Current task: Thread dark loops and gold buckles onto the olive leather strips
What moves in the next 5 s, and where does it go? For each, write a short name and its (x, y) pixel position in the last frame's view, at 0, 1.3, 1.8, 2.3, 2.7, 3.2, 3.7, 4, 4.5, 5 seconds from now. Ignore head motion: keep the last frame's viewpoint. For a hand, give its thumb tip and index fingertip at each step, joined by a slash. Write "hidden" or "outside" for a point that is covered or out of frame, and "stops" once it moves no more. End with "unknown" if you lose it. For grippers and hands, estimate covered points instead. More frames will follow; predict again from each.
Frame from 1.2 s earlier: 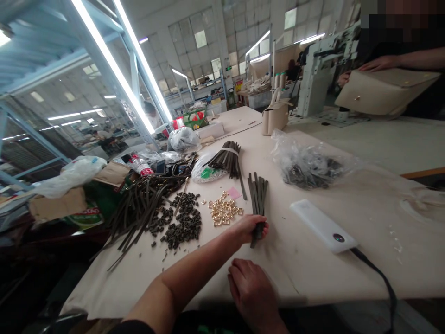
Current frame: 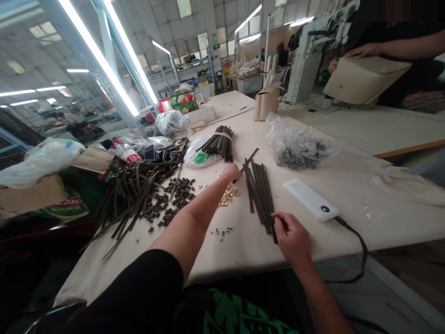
small bunch of olive leather strips: hidden (230, 150) (232, 156) (236, 174) (242, 195) (241, 209) (243, 216) (239, 215) (237, 220) (236, 217)
right hand: (278, 218)/(272, 215) (278, 219)/(272, 216) (279, 219)/(271, 218) (279, 219)/(272, 216) (277, 219)/(271, 216) (246, 219)/(243, 214) (244, 226)/(247, 212) (243, 225)/(243, 218) (239, 224)/(234, 229) (236, 230)/(231, 235)

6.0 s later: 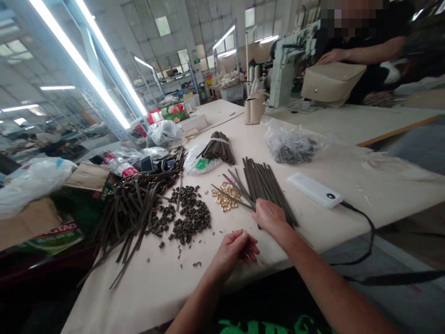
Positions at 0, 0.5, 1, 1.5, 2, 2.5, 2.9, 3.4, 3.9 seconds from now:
small bunch of olive leather strips: (245, 197) (246, 196) (245, 196) (234, 235) (237, 250) (246, 266) (251, 267) (260, 263) (264, 260)
left hand: (248, 230)/(255, 243) (243, 230)/(249, 238) (239, 222)/(239, 218) (229, 221)/(230, 214) (229, 231)/(235, 231) (234, 252)/(246, 245) (228, 257)/(227, 258) (240, 259)/(237, 255) (246, 258)/(242, 256)
right hand: (258, 211)/(258, 210) (257, 210)/(256, 207) (254, 209)/(255, 210) (259, 268)/(263, 278) (247, 279)/(251, 291) (253, 288)/(258, 302) (251, 276)/(252, 285) (257, 274)/(259, 285) (260, 272)/(270, 285)

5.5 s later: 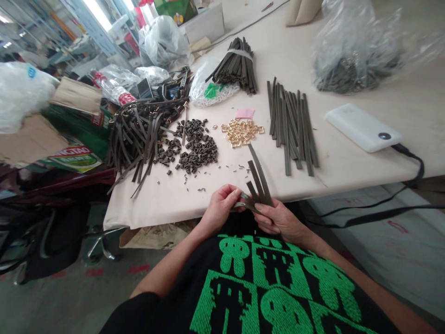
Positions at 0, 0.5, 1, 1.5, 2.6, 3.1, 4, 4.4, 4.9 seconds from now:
small bunch of olive leather strips: (261, 197) (264, 194) (261, 198) (257, 199) (260, 201) (263, 199) (258, 200) (252, 206) (251, 206)
left hand: (243, 189)/(240, 196) (249, 199)/(247, 198) (240, 196)/(240, 205) (233, 186)/(230, 186) (242, 192)/(238, 196) (247, 199)/(245, 201) (217, 178)/(213, 179) (235, 184)/(232, 193) (243, 191)/(238, 200)
right hand: (255, 205)/(245, 203) (254, 201)/(244, 197) (253, 205)/(244, 206) (250, 206)/(247, 212) (251, 208)/(247, 202) (254, 204)/(244, 198) (251, 206)/(241, 203) (248, 212)/(237, 199) (249, 211)/(237, 201)

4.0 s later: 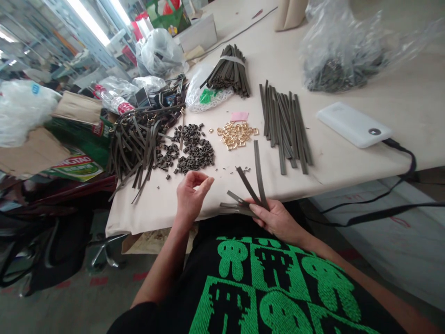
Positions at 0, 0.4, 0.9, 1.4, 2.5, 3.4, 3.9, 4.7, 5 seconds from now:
small bunch of olive leather strips: (254, 200) (249, 207) (248, 207) (250, 204) (242, 208) (243, 214) (247, 210) (244, 215) (245, 219)
left hand: (213, 180)/(210, 181) (231, 185)/(229, 194) (239, 192)/(236, 201) (236, 194)/(235, 191) (216, 188)/(217, 193) (229, 180)/(230, 176) (243, 193)/(242, 200) (233, 194)/(234, 191) (232, 195)/(238, 195)
right hand: (248, 206)/(239, 204) (245, 213)/(235, 200) (245, 211)/(234, 202) (248, 211)/(237, 201) (253, 217)/(239, 208) (245, 217)/(250, 231) (248, 212)/(244, 218) (248, 215)/(234, 204) (247, 215)/(234, 205)

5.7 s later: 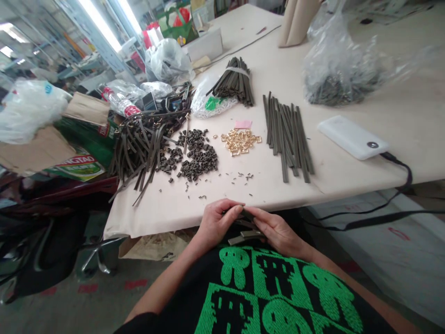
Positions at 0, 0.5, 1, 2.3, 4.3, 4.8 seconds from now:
large bunch of olive leather strips: (287, 135) (287, 135) (287, 135) (315, 130) (289, 124) (294, 116)
small bunch of olive leather strips: (247, 225) (249, 225) (247, 225) (278, 155) stops
left hand: (240, 208)/(243, 209) (242, 207)/(248, 212) (233, 210)/(239, 217) (217, 196)/(223, 204) unknown
right hand: (253, 220)/(237, 209) (257, 219)/(239, 208) (257, 221)/(238, 211) (277, 129)/(279, 123) (270, 103)/(275, 101) (272, 85)/(274, 85)

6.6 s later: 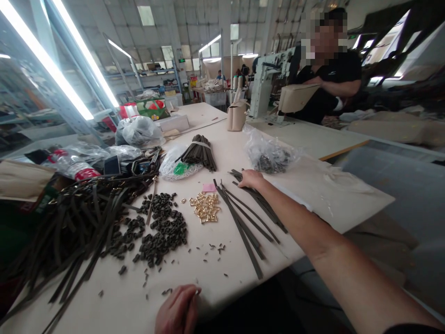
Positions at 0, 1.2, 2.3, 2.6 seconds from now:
large bunch of olive leather strips: (259, 197) (267, 188) (243, 294) (249, 297)
left hand: (193, 299)/(200, 293) (193, 303)/(201, 297) (216, 300)/(224, 319) (219, 304)/(225, 324)
right hand: (238, 185)/(243, 180) (249, 163)/(247, 165) (234, 313)/(241, 324) (244, 332)/(238, 315)

